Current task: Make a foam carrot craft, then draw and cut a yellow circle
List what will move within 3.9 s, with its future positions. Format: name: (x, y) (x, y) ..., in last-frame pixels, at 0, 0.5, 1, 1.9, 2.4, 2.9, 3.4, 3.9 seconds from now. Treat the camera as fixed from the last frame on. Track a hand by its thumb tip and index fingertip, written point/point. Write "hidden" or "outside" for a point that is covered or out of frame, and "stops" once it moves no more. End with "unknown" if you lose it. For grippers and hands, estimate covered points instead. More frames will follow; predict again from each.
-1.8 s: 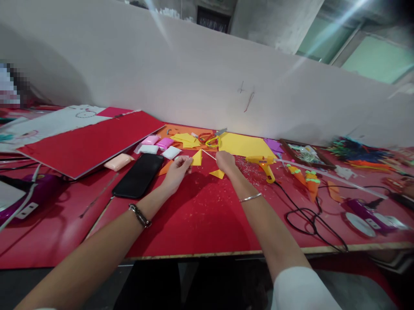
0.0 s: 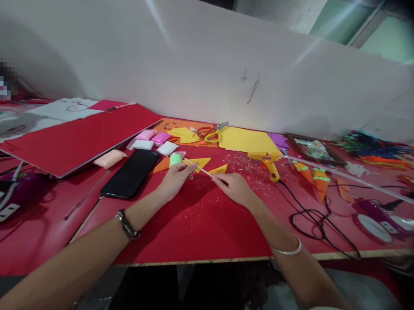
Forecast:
stack of yellow foam triangles: (199, 163) (199, 162) (201, 162) (210, 173) (213, 174) (212, 180) (217, 179) (212, 184)
thin wooden stick: (208, 173) (210, 176) (212, 176) (219, 180) (218, 182) (220, 184) (218, 182) (220, 188)
left hand: (197, 165)/(198, 170) (195, 162)/(196, 168) (198, 164)/(198, 170) (209, 177)/(204, 179) (204, 172)/(201, 186) (206, 172)/(200, 187) (207, 176)/(204, 188) (205, 175)/(194, 189)
right hand: (215, 180)/(211, 182) (215, 180)/(211, 183) (216, 179)/(215, 186) (211, 179)/(211, 180) (213, 179)/(209, 177) (210, 184)/(207, 178) (211, 182)/(209, 184) (208, 187)/(205, 186)

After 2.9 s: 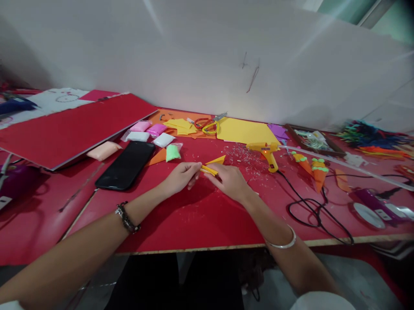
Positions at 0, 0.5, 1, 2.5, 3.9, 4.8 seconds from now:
thin wooden stick: (216, 175) (214, 172) (216, 178) hidden (234, 178) (232, 175)
left hand: (203, 162)/(197, 178) (204, 167)/(200, 179) (201, 166)/(191, 180) (206, 175)/(202, 183) (202, 163)/(189, 178) (200, 162)/(193, 175)
right hand: (207, 174)/(204, 169) (208, 172)/(206, 175) (204, 178)/(202, 177) (205, 180)/(203, 188) (205, 175)/(210, 174) (207, 172)/(207, 166)

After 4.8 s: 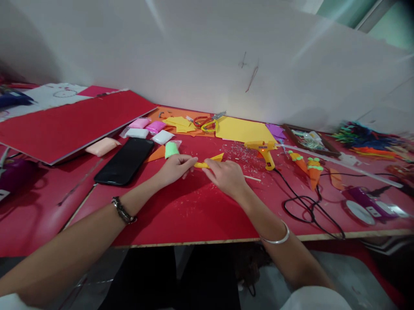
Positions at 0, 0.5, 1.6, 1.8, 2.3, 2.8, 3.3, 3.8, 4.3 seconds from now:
stack of yellow foam triangles: (201, 165) (192, 159) stops
stack of yellow foam triangles: (217, 158) (217, 158) (202, 160) (205, 162) (205, 161) (205, 163) (209, 162) stops
thin wooden stick: (230, 172) (236, 163) (221, 169) (218, 171) (216, 170) stops
left hand: (199, 159)/(192, 172) (188, 157)/(182, 164) (198, 158)/(196, 170) (204, 168)/(202, 175) (204, 167)/(200, 179) (206, 170)/(202, 183) (202, 163)/(199, 181) (200, 161)/(197, 178) (200, 161)/(195, 180)
right hand: (205, 168)/(206, 163) (221, 160)/(222, 151) (210, 165)/(208, 151) (207, 168)/(204, 157) (208, 168)/(212, 179) (206, 172)/(204, 177) (207, 168)/(209, 177) (210, 166)/(214, 178) (208, 169)/(205, 171)

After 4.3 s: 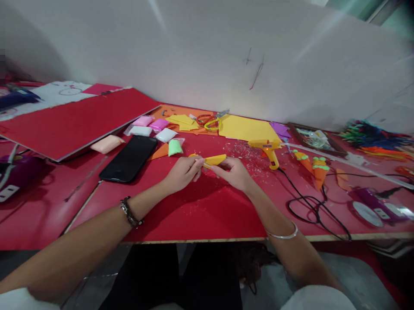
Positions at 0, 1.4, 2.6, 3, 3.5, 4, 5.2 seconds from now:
stack of yellow foam triangles: (215, 160) (216, 167) (214, 166) (204, 167) (209, 168) (206, 164) (209, 164)
thin wooden stick: (217, 170) (221, 171) (221, 170) (238, 177) (224, 173) (238, 169) (229, 170)
right hand: (211, 167)/(208, 169) (209, 172)/(210, 182) (208, 169)/(204, 176) (212, 170)/(205, 163) (207, 170)/(207, 175) (211, 166)/(210, 165) (207, 172)/(206, 156)

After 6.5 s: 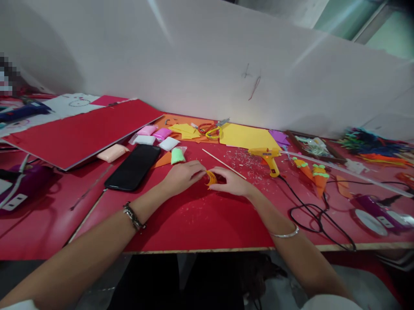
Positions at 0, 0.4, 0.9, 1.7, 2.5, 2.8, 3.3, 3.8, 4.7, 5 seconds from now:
stack of yellow foam triangles: (197, 165) (197, 165) (197, 165) (197, 166) (204, 171) (210, 173) (211, 174) (213, 174) (212, 169) (211, 169)
stack of yellow foam triangles: (211, 178) (215, 180) (215, 181) (222, 170) (222, 163) stops
left hand: (204, 173)/(205, 174) (209, 186)/(208, 185) (207, 187)/(207, 188) (197, 167)/(193, 165) (197, 170)/(202, 171) (203, 176)/(208, 177) (204, 176)/(207, 178) (205, 177)/(207, 179) (209, 176)/(201, 173) (206, 174)/(198, 172)
right hand: (210, 186)/(205, 173) (215, 192)/(207, 177) (220, 185)/(208, 181) (227, 169)/(227, 171) (221, 168)/(217, 166) (214, 176)/(210, 169) (215, 176)/(210, 170) (216, 178)/(209, 172) (219, 170)/(218, 170) (218, 171)/(217, 171)

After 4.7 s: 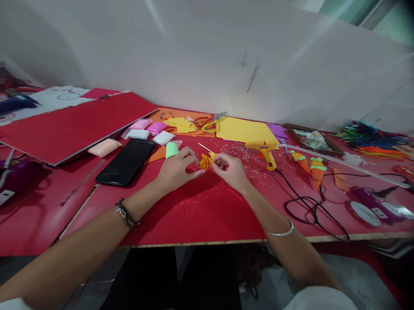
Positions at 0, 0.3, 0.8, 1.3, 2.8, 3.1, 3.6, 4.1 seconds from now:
stack of yellow foam triangles: (204, 162) (204, 163) (219, 161) (230, 150) (225, 152) (231, 149) (236, 148) (236, 147)
stack of yellow foam triangles: (213, 156) (213, 156) (213, 156) (213, 156) (222, 167) (224, 168) stops
left hand: (203, 170)/(196, 167) (201, 168)/(193, 166) (193, 165)/(194, 159) (204, 166)/(202, 160) (215, 166)/(217, 161) (216, 167)/(224, 156) (218, 168)/(221, 160) (219, 167)/(221, 163)
right hand: (213, 164)/(212, 164) (212, 165)/(211, 165) (222, 158)/(222, 156) (234, 149)/(234, 150) (229, 154)/(228, 152) (232, 150)/(232, 149) (237, 147)/(238, 147) (237, 147)/(237, 147)

